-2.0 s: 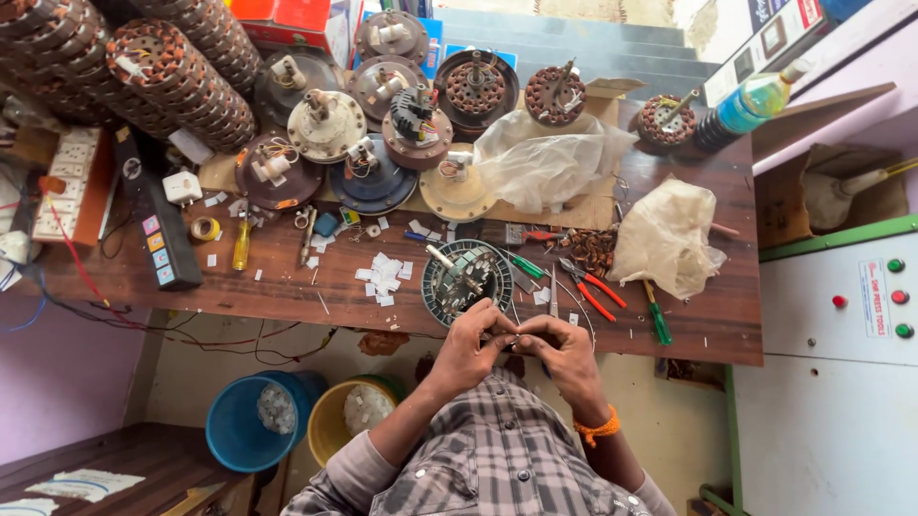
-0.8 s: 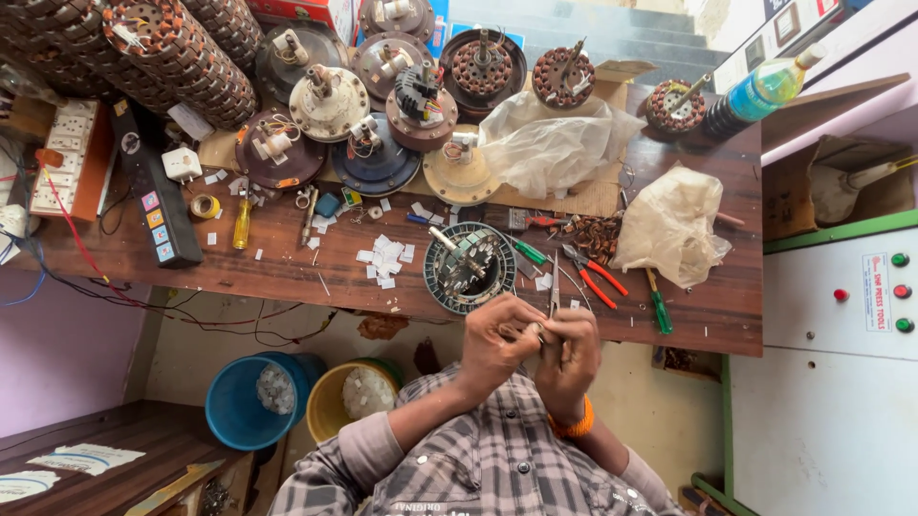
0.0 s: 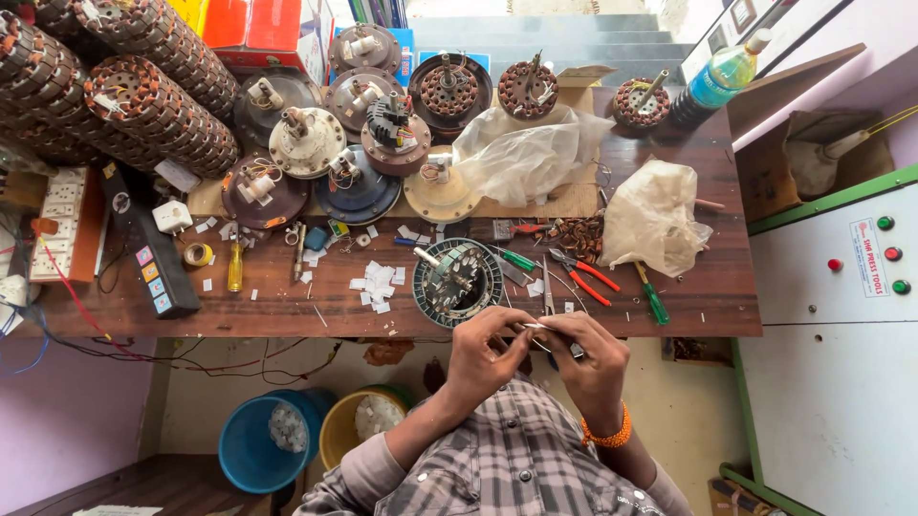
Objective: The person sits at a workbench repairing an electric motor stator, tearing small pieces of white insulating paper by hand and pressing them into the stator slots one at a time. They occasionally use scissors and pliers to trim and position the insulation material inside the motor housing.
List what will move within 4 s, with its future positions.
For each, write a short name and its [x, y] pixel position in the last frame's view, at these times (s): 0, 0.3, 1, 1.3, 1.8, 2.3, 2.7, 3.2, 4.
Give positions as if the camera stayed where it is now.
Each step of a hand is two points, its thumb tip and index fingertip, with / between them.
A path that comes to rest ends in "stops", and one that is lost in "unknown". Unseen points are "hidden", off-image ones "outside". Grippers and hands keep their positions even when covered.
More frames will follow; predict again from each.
white insulating paper piece: [532, 327] [527, 325] [545, 332] [542, 325] [529, 333] [532, 349] [525, 338] [526, 336] [515, 322]
left hand: [531, 335]/[532, 320] [525, 336]/[521, 319] [535, 325]/[541, 311] [528, 329]/[531, 319] [512, 335]/[519, 327] [520, 351]/[525, 341] [514, 341]/[513, 331] [517, 336]/[512, 330] [503, 319]/[506, 311]
right hand: [544, 327]/[545, 316] [531, 334]/[532, 321] [548, 316]/[547, 303] [556, 335]/[541, 319] [529, 335]/[537, 321] [531, 350]/[540, 346] [526, 345]/[530, 328] [526, 333]/[532, 326] [524, 334]/[527, 318]

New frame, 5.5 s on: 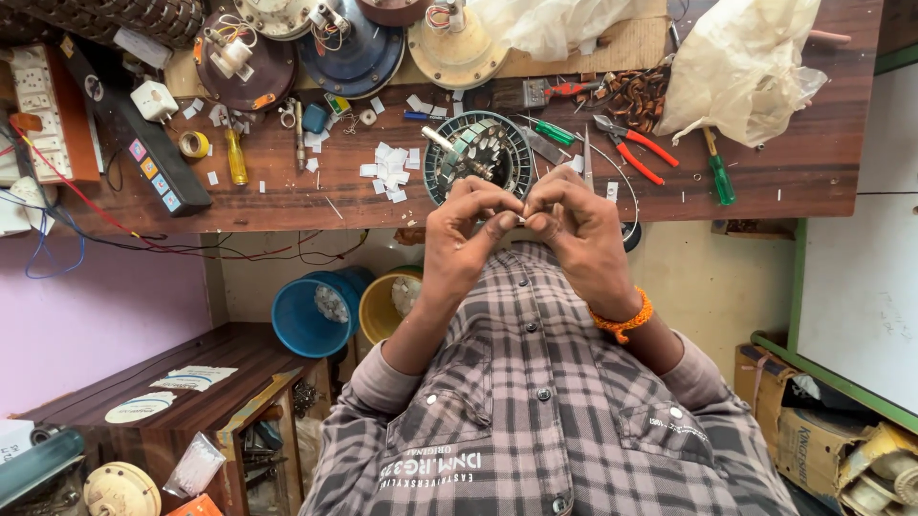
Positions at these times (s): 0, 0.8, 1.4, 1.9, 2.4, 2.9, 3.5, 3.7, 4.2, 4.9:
white insulating paper piece: [522, 218] [534, 224] [543, 213] [559, 235] [578, 262] [602, 295] [560, 272] [636, 432] hidden hidden
left hand: [517, 221]/[518, 208] [528, 224]/[529, 197] [535, 221]/[537, 209] [563, 480]/[567, 469] [567, 422]/[553, 429] [560, 324]/[551, 316] [547, 308]/[532, 299] [537, 382]/[530, 367] [546, 361]/[543, 345] [567, 413]/[545, 349]
right hand: [525, 221]/[527, 216] [548, 204]/[532, 141] [550, 212]/[554, 204] [581, 205]/[564, 197] [600, 197]/[583, 190] [626, 270]/[613, 234] [564, 261]/[573, 257] [649, 414]/[667, 401] [694, 490]/[697, 470] [689, 494]/[706, 488]

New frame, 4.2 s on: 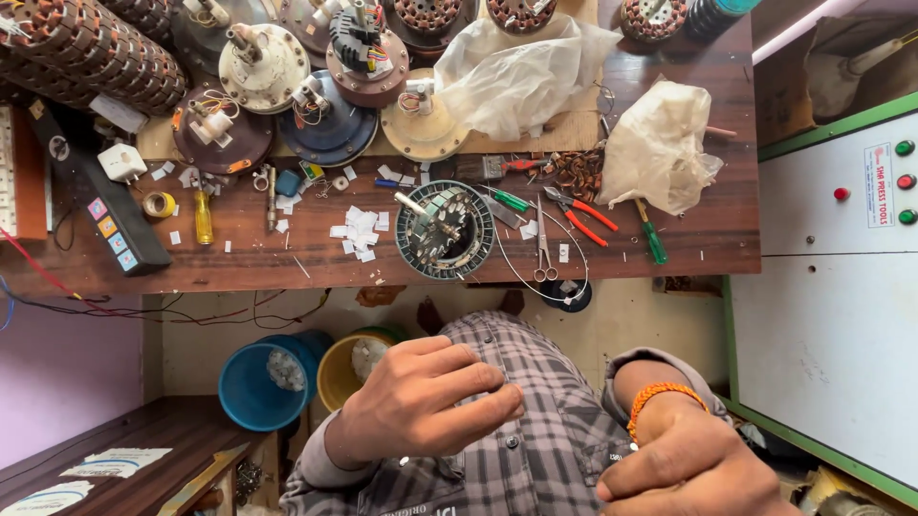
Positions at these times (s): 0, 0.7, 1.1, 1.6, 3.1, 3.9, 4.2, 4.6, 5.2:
white insulating paper piece: hidden hidden hidden hidden hidden hidden [445, 287] [471, 289] [463, 263]
metal scissors: [542, 244] [542, 244] [542, 244] [542, 244] [542, 244] [542, 244] [550, 242] [544, 257] [523, 256]
thin white wire loop: [581, 255] [581, 255] [581, 255] [581, 255] [581, 255] [581, 255] [581, 255] [581, 255] [536, 211]
left hand: [518, 407]/[515, 391] [540, 460]/[516, 397] [486, 503]/[504, 428] [434, 455]/[485, 392] [495, 302]/[498, 296] [437, 300]/[445, 297] [444, 287]/[446, 265] [465, 295]/[466, 275] [451, 256]/[455, 244]
right hand: outside/[660, 502] outside [684, 515]/[684, 512] [694, 459]/[687, 443] [504, 300]/[501, 295] [559, 275]/[561, 277] [538, 270]/[551, 260] [550, 291]/[573, 249] [522, 328]/[510, 308]

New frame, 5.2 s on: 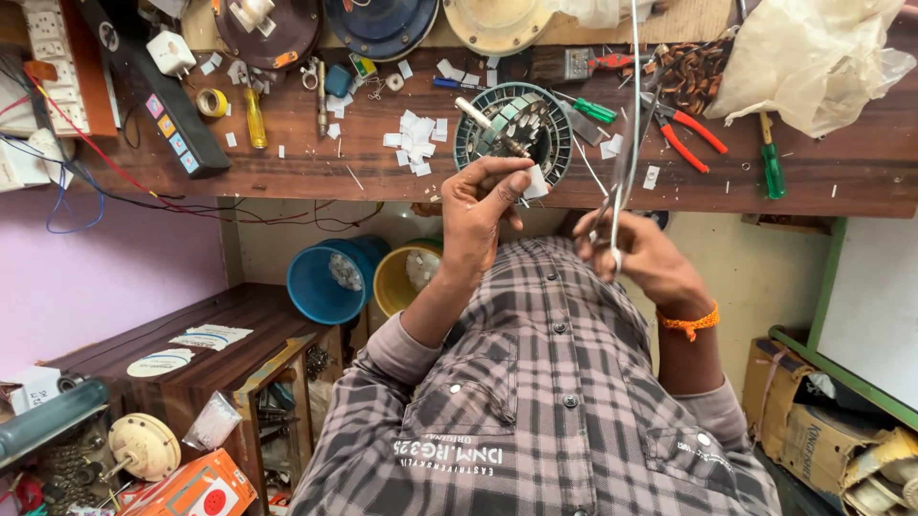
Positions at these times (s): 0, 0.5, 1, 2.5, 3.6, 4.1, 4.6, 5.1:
white insulating paper piece: [534, 182] [535, 173] [531, 193] [533, 179] [546, 177] [505, 186] [537, 195] [555, 198]
metal scissors: [620, 186] [647, 142] [554, 236] [557, 234] [570, 228] [593, 199] [574, 172] [574, 172]
thin white wire loop: [635, 122] [720, 103] [702, 96] stops
left hand: [521, 174]/[527, 159] [524, 166]/[532, 149] [520, 185]/[524, 176] [523, 171]/[527, 162] [538, 167]/[542, 158] [494, 181]/[492, 158] [526, 199]/[520, 195] [548, 205]/[542, 205]
right hand: [592, 260]/[580, 235] [660, 168]/[604, 172] [564, 332]/[527, 279] [554, 321]/[534, 279] [568, 307]/[561, 288] [586, 229]/[599, 202] [596, 172]/[586, 163] [565, 200]/[571, 188]

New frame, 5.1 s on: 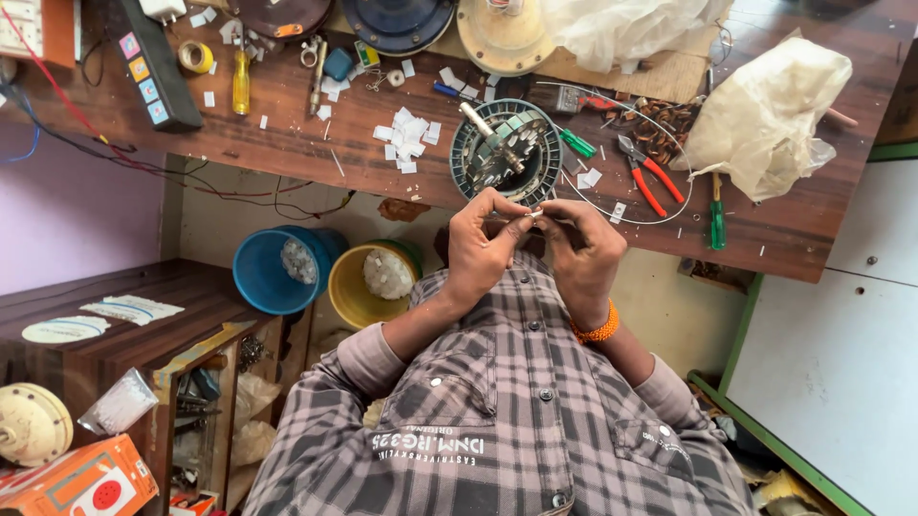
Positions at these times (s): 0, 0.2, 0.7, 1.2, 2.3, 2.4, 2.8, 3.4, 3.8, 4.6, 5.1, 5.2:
white insulating paper piece: [536, 214] [539, 220] [532, 257] [544, 242] hidden hidden hidden hidden hidden hidden hidden hidden
small white insulating paper square: [588, 179] [588, 179] [588, 179] [588, 179] [588, 179] [588, 179] [588, 179] [588, 179] [588, 179] [566, 215] [579, 208] [580, 209]
left hand: [529, 219]/[523, 218] [535, 223]/[533, 215] [530, 270]/[511, 264] [532, 245]/[531, 246] [493, 178]/[496, 124] [500, 173]/[495, 126] [508, 152]/[494, 126] [504, 156]/[479, 127] [518, 142]/[500, 109] [572, 226]/[569, 210] [569, 199]/[574, 192] [572, 200]/[577, 188]
right hand: [545, 217]/[552, 207] [548, 218]/[550, 213] [541, 258]/[546, 250] [546, 243]/[549, 242] [506, 151]/[513, 149] [513, 163]/[519, 149] [603, 210]/[600, 206] [590, 171]/[602, 150] [596, 159]/[593, 145] [572, 216]/[572, 213] [583, 210]/[576, 203] [583, 213]/[577, 206]

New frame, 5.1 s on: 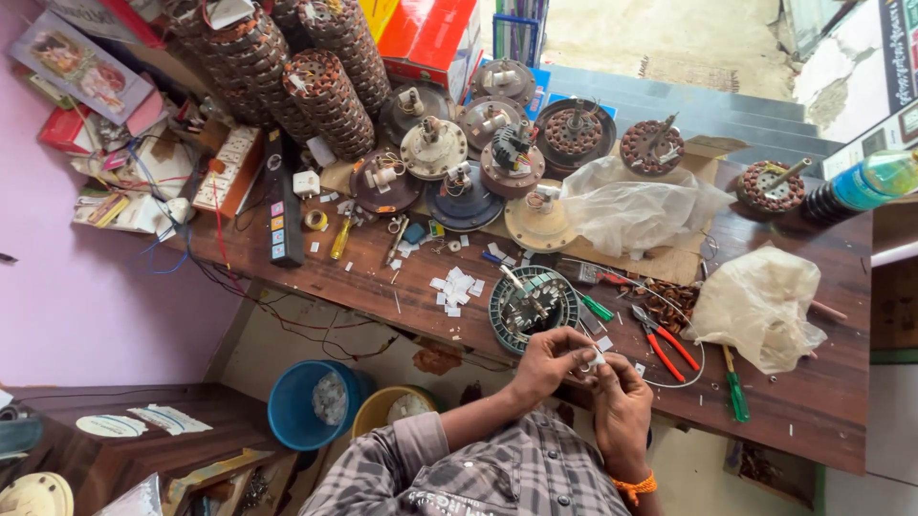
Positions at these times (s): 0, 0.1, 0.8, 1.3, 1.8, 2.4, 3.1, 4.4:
small white insulating paper square: [597, 360] [597, 360] [592, 361] hidden hidden [634, 373] [619, 356] [575, 376]
left hand: [589, 353]/[594, 348] [592, 354]/[596, 345] [588, 369]/[592, 355] [583, 379]/[584, 372] [602, 381]/[597, 373] [616, 390]/[632, 358] [611, 366]/[614, 349] [568, 373]/[575, 364]
right hand: [603, 367]/[596, 360] [602, 369]/[597, 362] [602, 367]/[607, 359] [595, 375]/[597, 372] [608, 374]/[613, 370] [643, 367]/[643, 353] [630, 363]/[636, 353] [587, 385]/[589, 371]

